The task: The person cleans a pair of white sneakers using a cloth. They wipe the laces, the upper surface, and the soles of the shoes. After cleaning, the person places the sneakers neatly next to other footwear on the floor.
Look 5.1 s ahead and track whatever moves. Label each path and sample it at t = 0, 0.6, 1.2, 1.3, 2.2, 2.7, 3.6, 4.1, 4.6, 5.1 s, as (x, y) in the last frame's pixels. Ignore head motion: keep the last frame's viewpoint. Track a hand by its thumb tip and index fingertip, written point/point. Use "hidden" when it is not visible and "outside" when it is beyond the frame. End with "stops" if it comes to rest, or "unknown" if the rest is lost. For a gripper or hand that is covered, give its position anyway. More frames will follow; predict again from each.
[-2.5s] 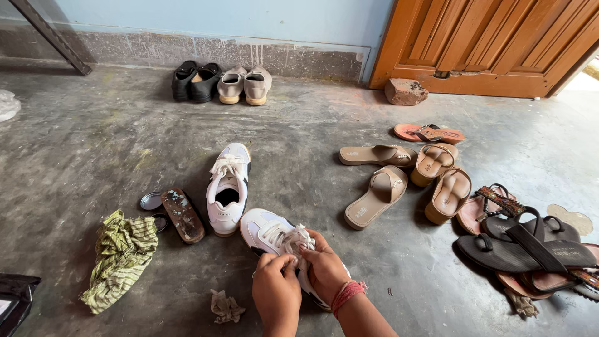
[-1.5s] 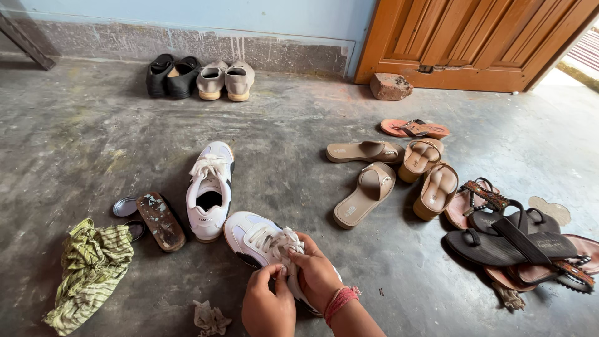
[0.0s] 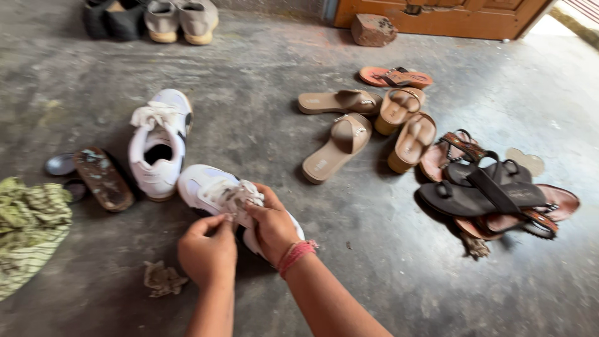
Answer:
small white wiping cloth: (229, 218) (205, 210) (228, 220) (228, 219) hidden hidden hidden hidden hidden hidden
left hand: (227, 213)/(222, 217) (204, 211)/(200, 214) (227, 225)/(220, 218) (225, 219)/(219, 217) (224, 221)/(221, 221) (220, 215)/(216, 215) (205, 203)/(202, 202) (199, 203)/(195, 203) (201, 205)/(201, 204) (201, 209)/(206, 206)

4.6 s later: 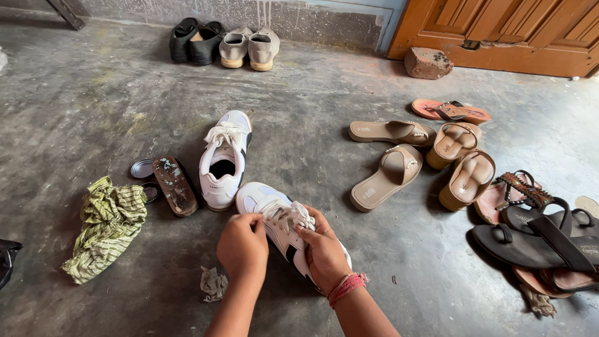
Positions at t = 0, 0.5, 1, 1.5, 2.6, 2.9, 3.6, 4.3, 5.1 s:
left hand: (261, 219)/(260, 219) (259, 223)/(264, 220) (245, 213)/(241, 212) (255, 214)/(256, 212) (268, 202)/(269, 204) (268, 196)/(269, 197) (277, 199)/(281, 201) (283, 209)/(287, 208) (292, 202)/(290, 202)
right hand: (298, 226)/(295, 206) (298, 226)/(295, 206) (299, 227)/(295, 209) (299, 226)/(296, 207) (304, 216)/(293, 224) (294, 232)/(291, 216) (283, 227)/(290, 234) (287, 231)/(296, 239) (284, 238)/(294, 241)

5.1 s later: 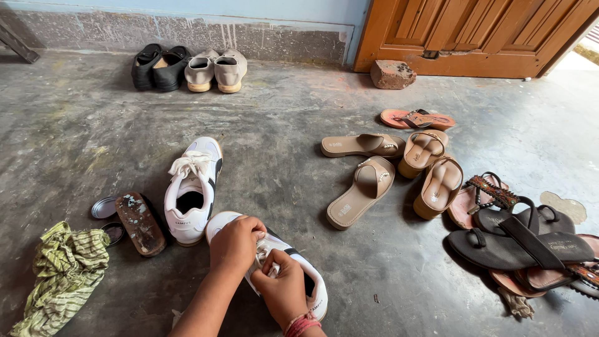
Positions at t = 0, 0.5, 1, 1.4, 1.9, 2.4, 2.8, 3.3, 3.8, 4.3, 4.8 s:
white sneaker with black stripe: (267, 257) (267, 257) (267, 258) (266, 260) (266, 259) (266, 262) (265, 259) (258, 258) (250, 263) stops
small white wiping cloth: hidden hidden hidden hidden hidden hidden hidden (217, 252) (246, 269) hidden hidden
left hand: (262, 234)/(260, 232) (268, 238)/(267, 237) (276, 247)/(277, 244) (274, 249)/(275, 245) (270, 258)/(273, 254) (277, 254)/(281, 250) (242, 243)/(247, 241) (217, 251)/(209, 246) (239, 281)/(241, 269) (236, 280)/(237, 277) (218, 260)/(217, 259)
right hand: (255, 274)/(265, 276) (251, 277)/(264, 280) (249, 279)/(257, 278) (252, 282)/(262, 285) (251, 286)/(263, 286) (255, 282)/(264, 283) (254, 282)/(266, 284) (261, 271)/(267, 258) (258, 275)/(263, 262) stops

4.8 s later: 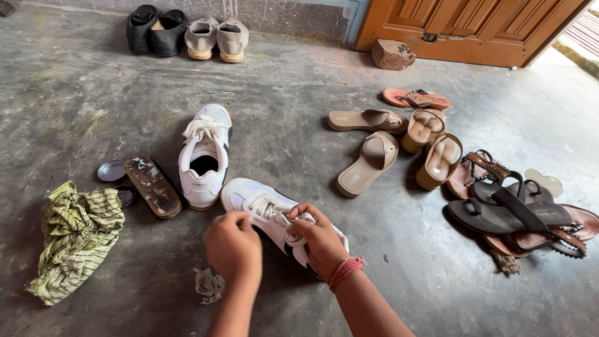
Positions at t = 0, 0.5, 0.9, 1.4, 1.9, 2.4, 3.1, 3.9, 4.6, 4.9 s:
left hand: (247, 217)/(245, 217) (250, 216)/(248, 218) (262, 227)/(261, 228) (235, 207)/(233, 206) (231, 200)/(232, 199) (235, 204)/(236, 202) (239, 199)/(238, 198) (236, 206)/(236, 204) (238, 199)/(238, 200) (224, 192)/(221, 189)

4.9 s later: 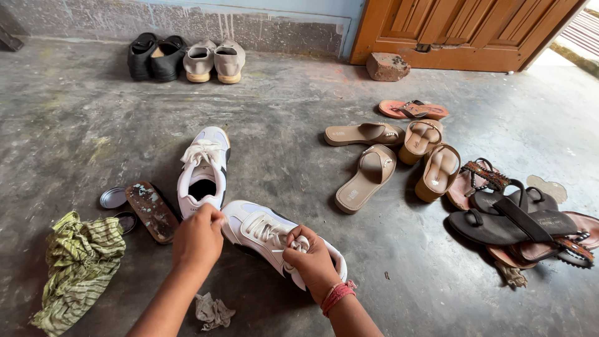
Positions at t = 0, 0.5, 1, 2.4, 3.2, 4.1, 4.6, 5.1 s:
left hand: (222, 218)/(219, 216) (235, 212)/(247, 203) (248, 208)/(243, 208) (234, 205)/(241, 207) (262, 208)/(263, 208) (241, 205)/(242, 201) (273, 219)/(272, 210) (277, 225)/(272, 213)
right hand: (284, 255)/(289, 246) (282, 261)/(285, 249) (276, 266)/(281, 257) (275, 270)/(281, 261) stops

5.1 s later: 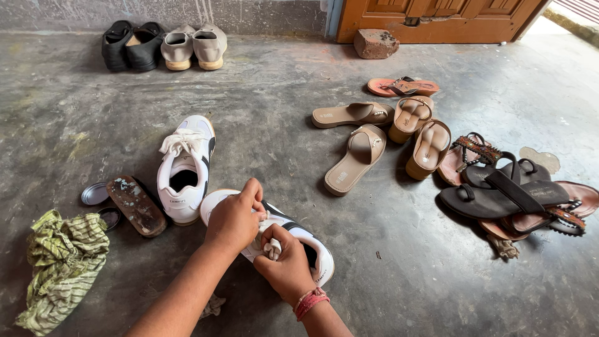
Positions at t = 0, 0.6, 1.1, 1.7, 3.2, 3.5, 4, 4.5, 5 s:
small white wiping cloth: (257, 212) (260, 218) (262, 224) hidden hidden hidden hidden hidden hidden
left hand: (262, 212)/(256, 201) (260, 214)/(252, 208) (265, 218)/(265, 215) (226, 202)/(226, 200) (265, 218)/(264, 215) (277, 224)/(280, 223) (279, 225)/(283, 224) (282, 228)/(292, 230) (309, 240)/(306, 233)
right hand: (259, 260)/(265, 250) (257, 261)/(262, 250) (257, 260)/(261, 250) (258, 260)/(261, 249) (257, 267)/(260, 253) (257, 270)/(254, 247) (255, 273)/(254, 258) (257, 279)/(258, 264) (255, 276)/(253, 257)

